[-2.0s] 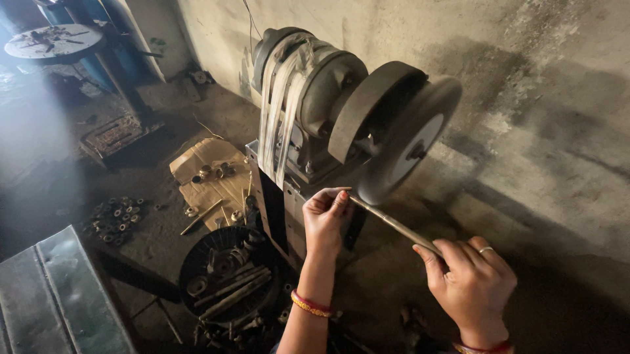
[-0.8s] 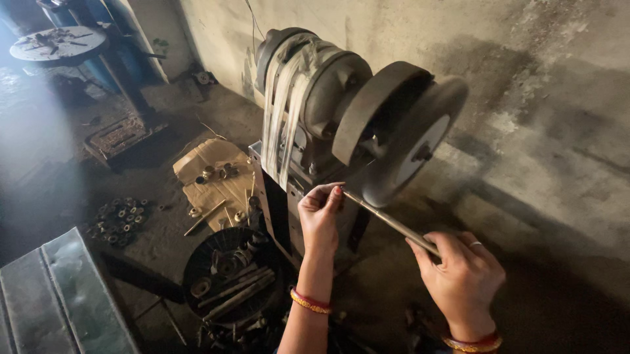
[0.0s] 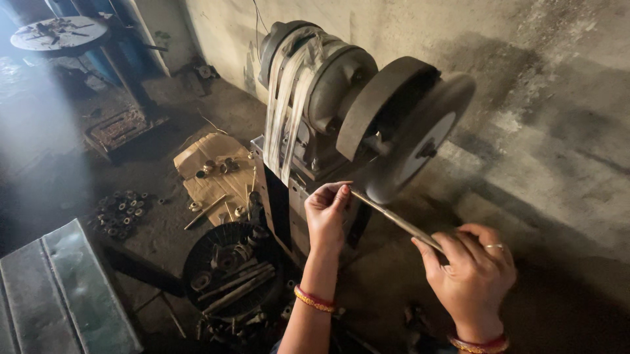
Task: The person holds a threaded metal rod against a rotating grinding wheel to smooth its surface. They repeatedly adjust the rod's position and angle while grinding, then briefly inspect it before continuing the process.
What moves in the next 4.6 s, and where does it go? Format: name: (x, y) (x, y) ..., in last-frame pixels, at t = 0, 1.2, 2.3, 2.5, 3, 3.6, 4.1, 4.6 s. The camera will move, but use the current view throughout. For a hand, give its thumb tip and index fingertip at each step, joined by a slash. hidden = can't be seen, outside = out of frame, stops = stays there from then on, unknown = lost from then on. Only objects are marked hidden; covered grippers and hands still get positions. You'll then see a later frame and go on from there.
right hand: (421, 235)/(438, 238) (406, 230)/(427, 233) (404, 232)/(423, 232) (401, 232)/(420, 232) (413, 238)/(430, 243) (417, 239)/(432, 244) (404, 233)/(424, 236) (406, 235)/(424, 242)

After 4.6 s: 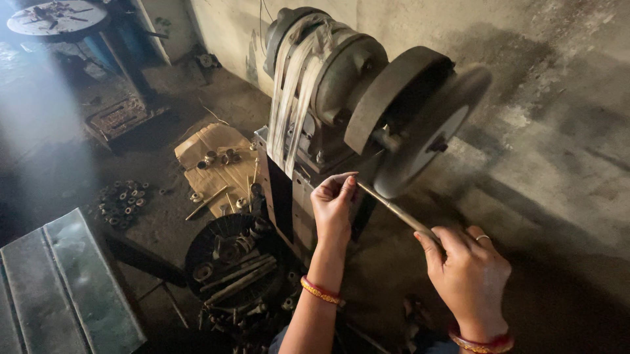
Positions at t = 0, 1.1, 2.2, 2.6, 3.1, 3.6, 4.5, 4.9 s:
thin metal rod: (401, 213) (402, 213) (406, 216) (402, 212) (413, 220) (404, 214) (410, 217) (403, 213)
left hand: (354, 177)/(356, 175) (352, 177)/(355, 177) (357, 180)/(362, 180) (354, 176)/(357, 174) (363, 182)/(367, 181) (354, 176)/(357, 175) (360, 180)/(364, 180) (354, 177)/(357, 176)
right hand: (417, 232)/(435, 239) (423, 231)/(437, 231) (428, 235)/(443, 237) (422, 231)/(436, 235) (432, 239)/(448, 239) (428, 235)/(441, 235) (433, 234)/(447, 238) (425, 231)/(440, 235)

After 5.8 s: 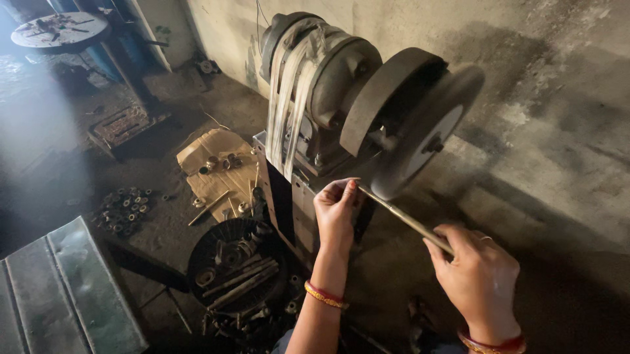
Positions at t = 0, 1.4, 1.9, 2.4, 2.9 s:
thin metal rod: (405, 217) (392, 211) stops
left hand: (352, 180)/(356, 180) (341, 174)/(345, 174) stops
right hand: (426, 235)/(441, 235) (414, 228)/(428, 229) (409, 227)/(425, 224) stops

